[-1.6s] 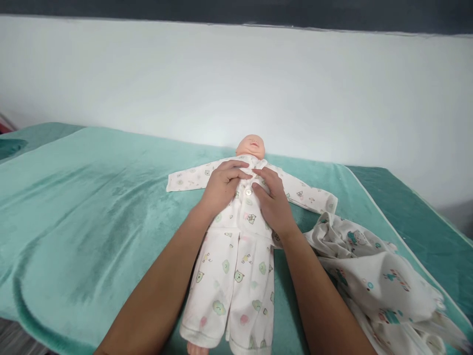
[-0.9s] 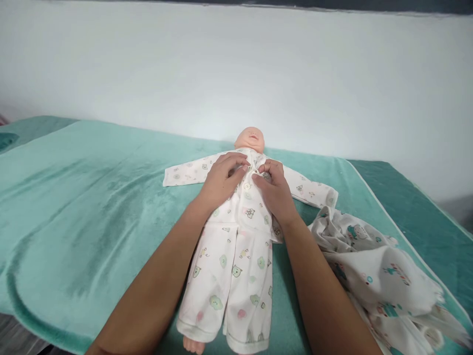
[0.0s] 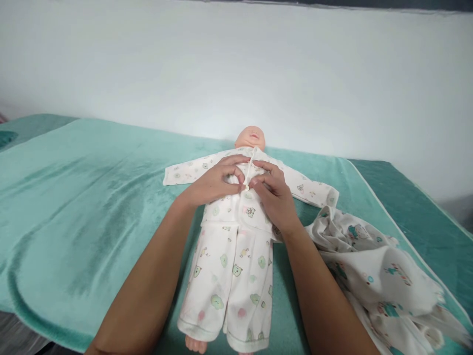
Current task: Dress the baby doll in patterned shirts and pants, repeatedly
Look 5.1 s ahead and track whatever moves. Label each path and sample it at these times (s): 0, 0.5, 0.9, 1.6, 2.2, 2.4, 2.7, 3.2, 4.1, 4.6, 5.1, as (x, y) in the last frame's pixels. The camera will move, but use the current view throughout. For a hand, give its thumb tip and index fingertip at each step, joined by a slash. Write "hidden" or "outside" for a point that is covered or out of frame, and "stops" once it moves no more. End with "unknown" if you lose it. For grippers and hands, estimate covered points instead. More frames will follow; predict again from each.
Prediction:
baby doll: (250, 153) (250, 153) (250, 153) (250, 153) (250, 153) (250, 153) (250, 153) (250, 153) (246, 158) (253, 156) (266, 153)
white baby shirt with green bear print: (242, 202) (241, 202) (240, 204) (233, 199) (232, 199) (232, 197) (290, 184) (280, 214) (206, 195) (205, 195) (212, 197)
left hand: (247, 186)/(243, 188) (249, 183)/(254, 183) (250, 188)/(250, 186) (244, 171)/(239, 171) (240, 167)/(238, 167) (236, 162)/(231, 166) (193, 154)/(184, 160) (222, 159)/(229, 154) (206, 168)/(211, 160) (202, 173)/(210, 160) (203, 172)/(205, 163)
right hand: (253, 180)/(249, 188) (255, 176)/(254, 187) (249, 181)/(255, 186) (259, 176)/(263, 184) (259, 176)/(263, 184) (265, 174)/(268, 180) (322, 171)/(324, 179) (269, 172)/(259, 159) (211, 163)/(209, 159) (213, 172)/(213, 167) (223, 160)/(225, 158)

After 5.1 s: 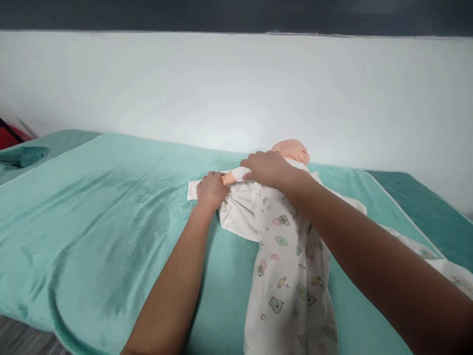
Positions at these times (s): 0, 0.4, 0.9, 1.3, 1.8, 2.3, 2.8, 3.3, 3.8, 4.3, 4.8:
baby doll: (288, 168) (279, 170) (267, 172) (268, 168) (262, 171) (245, 166) (257, 169) (255, 186) stops
white baby shirt with green bear print: (238, 212) (232, 210) (226, 207) (313, 218) (313, 215) (306, 210) (322, 226) stops
white baby pants with green bear print: (286, 266) (286, 266) (286, 266) (286, 266) (286, 266) (286, 266) (286, 266) (264, 258) (263, 273) (263, 274) (261, 290)
left hand: (224, 186)/(226, 177) (223, 178)/(223, 175) (210, 181)/(213, 172) (276, 178)/(284, 178) (298, 187)/(298, 184) (280, 170)/(286, 161) (291, 172)/(287, 172) (258, 172)/(250, 168) (259, 173)/(254, 178) (239, 191)/(233, 202) (238, 223)/(226, 226)
right hand: (247, 174)/(248, 173) (232, 171)/(229, 167) (316, 192)/(306, 181) (316, 191)/(305, 180) (320, 189)/(306, 180) (326, 191)/(316, 182) (316, 179)/(311, 169) (268, 179)/(270, 168) (267, 176)/(277, 186) (283, 198)/(293, 213) (281, 229)/(297, 239)

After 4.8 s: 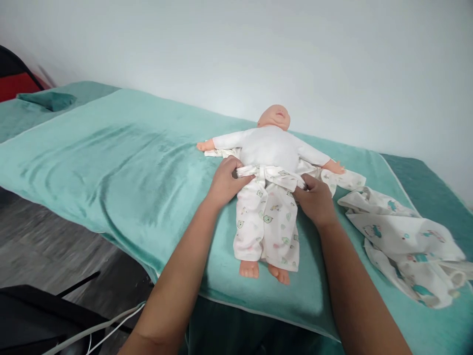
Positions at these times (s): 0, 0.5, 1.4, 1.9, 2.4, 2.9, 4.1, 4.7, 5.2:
white baby pants with green bear print: (267, 215) (267, 217) (267, 222) (267, 227) (267, 227) (268, 225) (272, 258) hidden hidden
left hand: (251, 173)/(241, 174) (248, 177)/(244, 175) (242, 195)/(238, 196) (248, 215)/(243, 203) (258, 280)/(262, 216) (254, 248)/(262, 202) (256, 261)/(263, 234) unknown
right hand: (288, 183)/(300, 192) (291, 187)/(293, 188) (295, 202)/(295, 202) (284, 222)/(288, 220) (265, 278)/(287, 220) (265, 258)/(284, 218) (290, 263)/(298, 267) unknown

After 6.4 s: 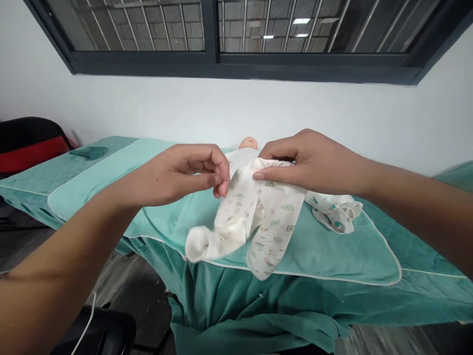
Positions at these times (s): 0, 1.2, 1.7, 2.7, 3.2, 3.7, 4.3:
baby doll: (245, 155) (245, 155) (245, 155) (247, 160) (194, 146) (186, 151) (186, 153)
white baby shirt with green bear print: (279, 179) (279, 179) (279, 179) (279, 179) (279, 179) (279, 179) (256, 177)
white baby pants with green bear print: (255, 207) (247, 198) (230, 181) (206, 192) (206, 192) (206, 192) (213, 200)
left hand: (224, 176)/(227, 178) (228, 158)/(211, 163) (232, 176)/(230, 168) (244, 160)/(245, 165) (188, 149)/(192, 156) (175, 153)/(174, 157) (219, 188)/(218, 191)

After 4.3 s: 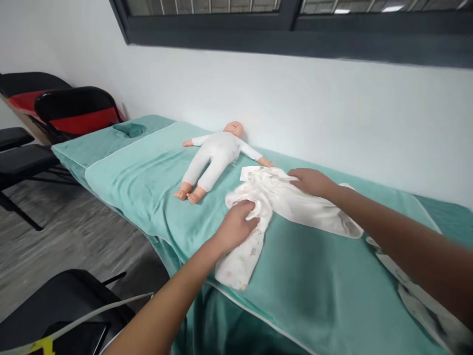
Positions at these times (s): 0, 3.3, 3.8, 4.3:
white baby shirt with green bear print: (307, 204) (59, 347) hidden hidden
white baby pants with green bear print: (246, 232) outside hidden hidden

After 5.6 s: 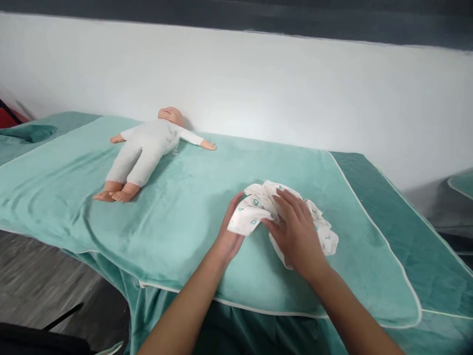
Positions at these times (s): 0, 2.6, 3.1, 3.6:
white baby shirt with teal print: (314, 227) (262, 86) (221, 179) (221, 179)
white baby pants with teal print: (262, 209) hidden (255, 233) (248, 234)

